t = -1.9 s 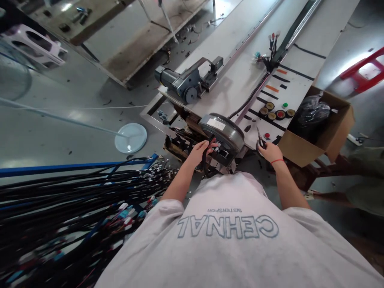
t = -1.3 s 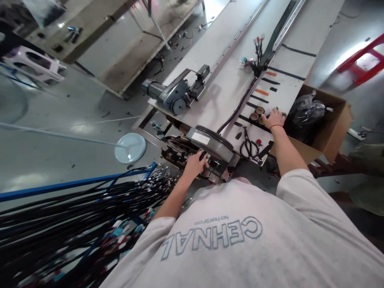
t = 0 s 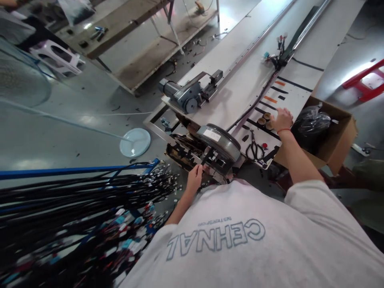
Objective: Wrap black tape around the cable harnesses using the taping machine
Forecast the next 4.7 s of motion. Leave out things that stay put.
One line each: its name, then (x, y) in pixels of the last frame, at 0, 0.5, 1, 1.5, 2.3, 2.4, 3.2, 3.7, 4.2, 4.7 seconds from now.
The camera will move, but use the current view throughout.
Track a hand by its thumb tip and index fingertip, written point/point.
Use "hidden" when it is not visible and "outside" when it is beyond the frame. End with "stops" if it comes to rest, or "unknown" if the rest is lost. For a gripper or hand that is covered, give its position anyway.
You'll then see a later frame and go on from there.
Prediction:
left hand: (202, 165)/(204, 169) (197, 157)/(201, 162) (199, 160)/(203, 162) (201, 161)/(205, 164) (203, 161)/(206, 165) (204, 162)/(207, 165) (206, 173)/(205, 179) (202, 177)/(200, 183) (209, 166)/(208, 168) (206, 169)/(207, 172)
right hand: (271, 116)/(274, 113) (210, 157)/(209, 156) (213, 159)/(211, 153) (214, 159)/(211, 154) (214, 155)/(211, 153) (213, 155)/(209, 151) (267, 143)/(279, 144) stops

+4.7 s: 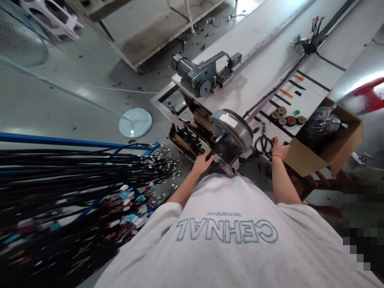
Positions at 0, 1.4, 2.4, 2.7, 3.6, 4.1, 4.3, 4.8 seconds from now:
left hand: (213, 157)/(212, 159) (216, 150)/(216, 155) (207, 159)/(206, 164) (213, 155)/(213, 159) (216, 158)/(215, 161) (213, 154)/(214, 158) stops

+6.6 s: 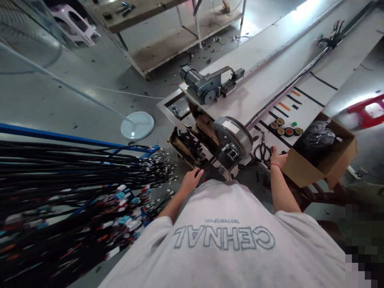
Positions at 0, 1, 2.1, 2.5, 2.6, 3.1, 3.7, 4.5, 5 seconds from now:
black-handled scissors: (262, 149) (262, 149) (262, 149) (262, 149) (262, 149) (262, 149) (262, 149) (262, 149) (250, 152)
black cable harness with connectors: (258, 114) (258, 114) (258, 114) (259, 113) (259, 112) (263, 108) (265, 108) (266, 107) (273, 100)
left hand: (202, 170)/(201, 175) (201, 169)/(200, 176) (201, 168)/(200, 175) (205, 164)/(205, 169) (208, 161)/(207, 166) (216, 154)/(214, 156) (209, 163)/(210, 166) (216, 150)/(215, 158) (222, 146)/(216, 145)
right hand: (274, 146)/(283, 152) (274, 147)/(282, 152) (273, 146)/(282, 152) (273, 146)/(283, 152) (273, 146)/(282, 152) (273, 146)/(283, 152) (274, 147)/(283, 152) (273, 139)/(284, 137) (240, 122)/(238, 128)

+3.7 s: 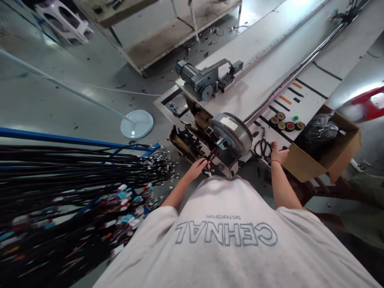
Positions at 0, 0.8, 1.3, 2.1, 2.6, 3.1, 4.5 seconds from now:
black-handled scissors: (263, 144) (263, 144) (250, 148) (221, 158) (262, 143) (263, 148) (263, 148)
black cable harness with connectors: (266, 102) (267, 101) (275, 93) (267, 99) (259, 103) (214, 153) (221, 156)
left hand: (209, 160)/(210, 163) (215, 147)/(215, 155) (221, 143)/(216, 142) (209, 135)/(205, 134) (210, 140)/(202, 148) (209, 160)/(209, 162) (225, 150)/(223, 155)
right hand: (275, 142)/(285, 147) (274, 134)/(286, 132) (240, 118)/(237, 124) (214, 149)/(215, 167) (258, 145)/(260, 150) (215, 142)/(215, 145) (192, 202)/(195, 203)

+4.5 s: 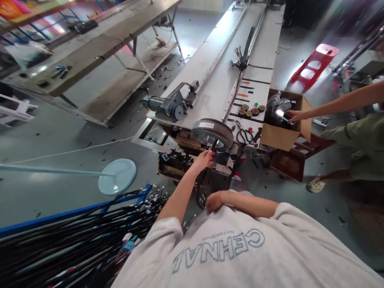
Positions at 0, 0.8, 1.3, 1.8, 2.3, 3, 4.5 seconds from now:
black cable harness with connectors: (211, 154) (199, 178) (210, 174) (229, 107) stops
white smartphone: hidden hidden outside (364, 126) (334, 130) (228, 132) (214, 133)
left hand: (214, 149)/(214, 154) (185, 179)/(195, 188) (217, 165)/(216, 163) (259, 160)/(260, 151) (311, 162)/(306, 116) (220, 138)/(225, 127) unknown
right hand: (206, 213)/(209, 213) (198, 166)/(199, 170) (289, 144)/(283, 140) unknown

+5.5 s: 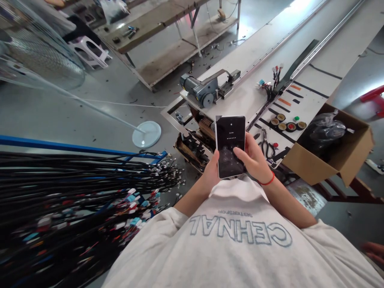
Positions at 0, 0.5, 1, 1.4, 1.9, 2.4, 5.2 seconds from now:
white smartphone: (231, 146) (232, 146) (252, 143) (277, 146) (298, 157) outside hidden
left hand: (218, 146)/(235, 144) (217, 143)/(234, 140) (236, 136)/(258, 136) (264, 139)/(290, 143) (282, 151)/(303, 156) (253, 173)/(260, 156) unknown
right hand: (235, 148)/(234, 131) (252, 143)/(242, 127) (275, 148)/(261, 139) (289, 154)/(281, 149) (336, 143)/(325, 145) (297, 154)/(286, 152) outside

